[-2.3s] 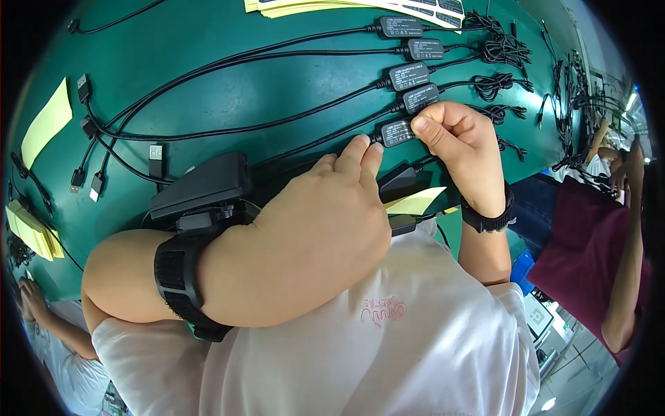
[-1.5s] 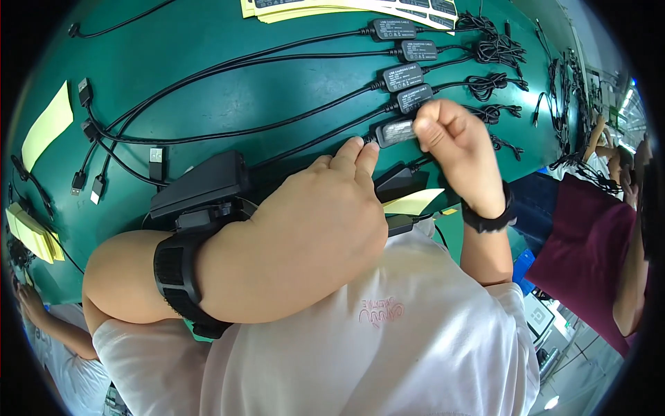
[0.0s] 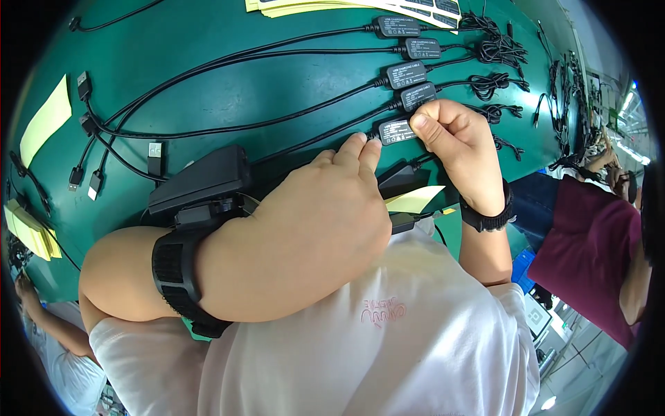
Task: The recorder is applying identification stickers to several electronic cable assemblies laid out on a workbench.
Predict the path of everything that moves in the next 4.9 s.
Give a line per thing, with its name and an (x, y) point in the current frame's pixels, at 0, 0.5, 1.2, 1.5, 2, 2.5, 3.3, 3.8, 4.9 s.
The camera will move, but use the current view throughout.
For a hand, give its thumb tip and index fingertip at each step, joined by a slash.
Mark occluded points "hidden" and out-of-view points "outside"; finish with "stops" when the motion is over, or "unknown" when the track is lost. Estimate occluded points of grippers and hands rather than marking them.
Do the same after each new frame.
yellow sticker backing strip: (412, 201) (412, 200) (412, 200) (412, 200) (412, 199) (411, 199) (415, 193) (432, 189) (425, 176)
left hand: (339, 221)/(330, 196) (338, 219)/(329, 195) (336, 220)/(327, 195) (337, 220)/(328, 195) (338, 218)/(329, 195) (338, 218)/(328, 194) (346, 214)/(332, 195) (390, 201)/(353, 202) (404, 200)/(387, 209)
right hand: (411, 118)/(412, 133) (409, 119)/(412, 129) (411, 116)/(416, 133) (412, 116)/(414, 132) (411, 115)/(412, 129) (405, 118)/(418, 124) (427, 111)/(426, 115) (473, 173)/(470, 153) (406, 210)/(431, 197)

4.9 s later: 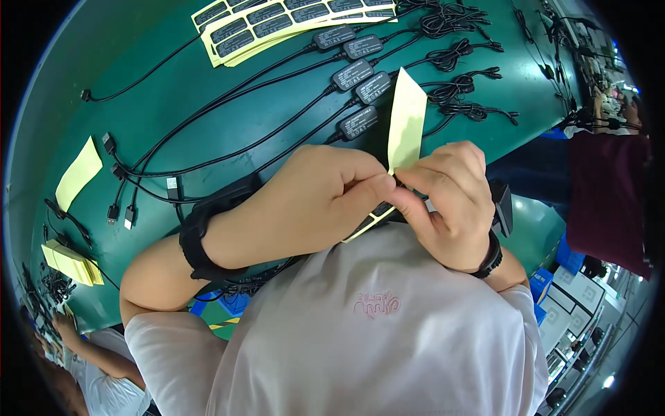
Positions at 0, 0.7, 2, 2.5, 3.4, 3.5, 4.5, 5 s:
black USB cable with inline box: hidden (379, 175) (381, 175) (381, 176) (380, 176) (380, 176) (386, 143) (387, 152)
yellow sticker backing strip: (396, 161) (398, 230) (395, 229) (394, 229) (393, 230) (393, 230) (418, 249) (430, 220)
black printed label sticker: hidden (389, 174) (388, 177) (386, 178) (382, 178) (382, 178) (386, 143) (387, 152)
left hand: (379, 187)/(371, 201) (331, 251)/(325, 228) (326, 256)/(324, 230) unknown
right hand: (388, 198)/(404, 178) (395, 158)/(398, 163) (395, 156)/(397, 168) (395, 158)/(395, 168) (390, 164)/(395, 168) (388, 165)/(395, 166) (401, 120)/(398, 121) (448, 229)/(449, 202)

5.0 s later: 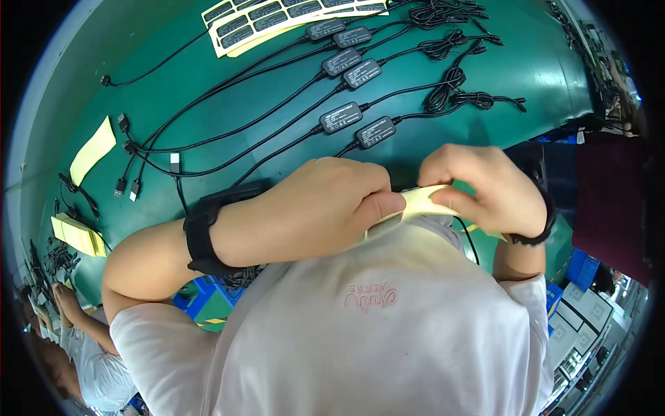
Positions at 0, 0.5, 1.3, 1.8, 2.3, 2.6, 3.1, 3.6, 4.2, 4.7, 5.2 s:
black USB cable with inline box: (375, 195) (375, 195) (375, 195) (375, 195) (375, 195) (375, 196) (379, 167) (387, 166) (394, 171) stops
yellow sticker backing strip: (418, 203) (406, 171) (401, 161) (406, 190) (395, 217) (388, 229) (403, 209) (394, 201) (385, 207) stops
black printed label sticker: hidden (404, 195) (392, 187) (397, 169) (400, 156) (412, 191) (418, 154) (406, 172) (400, 174) stops
left hand: (395, 216)/(370, 211) (394, 184)/(395, 202) (388, 145)/(399, 178) (391, 199)/(378, 213) (326, 255)/(334, 232) (327, 257)/(331, 235) (332, 230)/(330, 215) (345, 225)/(338, 216) (346, 228)/(334, 219) stops
right hand: (439, 215)/(438, 185) (415, 211)/(427, 165) (409, 198)/(418, 174) (457, 243)/(477, 219) (413, 142)/(416, 155) (424, 177)/(425, 182) (435, 140)/(429, 149) (424, 155)/(421, 158) (415, 165)/(412, 173) stops

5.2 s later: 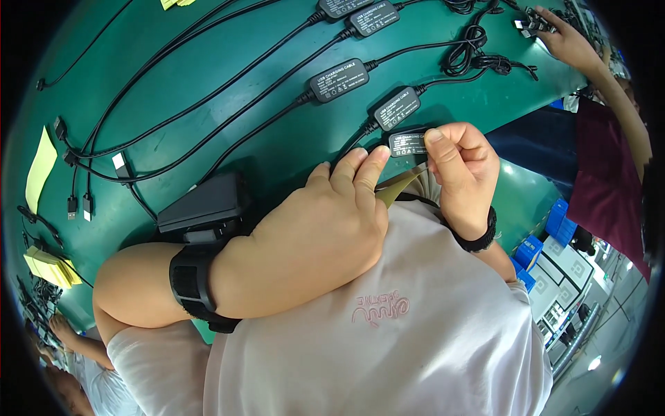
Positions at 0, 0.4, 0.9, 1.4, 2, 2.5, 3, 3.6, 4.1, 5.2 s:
black USB cable with inline box: (406, 140) (405, 141) (404, 142) (406, 139) (406, 107) (407, 68) (412, 73) (474, 86) (474, 86) hidden
bunch of labelled black cables: (359, 12) (359, 12) (359, 12) (359, 12) (359, 12) (359, 12) (359, 12) (359, 12) outside (353, 68)
yellow sticker backing strip: (396, 186) (396, 187) (395, 186) (391, 186) (457, 203) hidden hidden outside (158, 10) (188, 60)
black printed label sticker: (407, 144) (406, 143) (402, 144) (405, 138) (406, 107) (407, 68) (410, 71) (474, 86) (474, 86) hidden
left hand: (351, 214)/(338, 205) (349, 213)/(337, 205) (349, 214)/(337, 206) (345, 212)/(334, 201) (378, 306)/(365, 275) unknown
right hand: (428, 133)/(427, 144) (427, 134)/(425, 143) (418, 134)/(421, 137) (402, 141)/(424, 131) (427, 127)/(429, 104) (418, 88)/(383, 6) (422, 103)/(418, 78) (460, 93)/(445, 12) (426, 55)/outside (466, 134)/(444, 84)

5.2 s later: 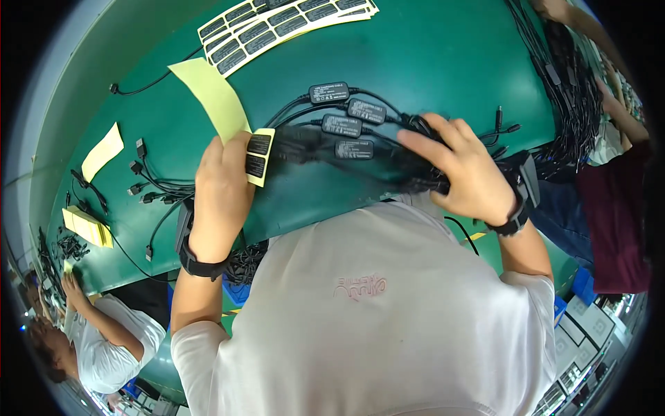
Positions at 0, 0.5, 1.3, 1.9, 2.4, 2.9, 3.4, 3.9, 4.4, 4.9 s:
bunch of labelled black cables: (342, 127) (340, 164) (69, 254) outside outside outside outside outside outside hidden
yellow sticker backing strip: (226, 112) (238, 155) outside outside hidden (367, 93) (283, 112) (241, 64) hidden hidden
bunch of unlabelled black cables: hidden hidden hidden hidden hidden (581, 39) (581, 39) (548, 18) hidden (604, 179)
left hand: (242, 160)/(248, 135) (273, 212)/(264, 170) unknown

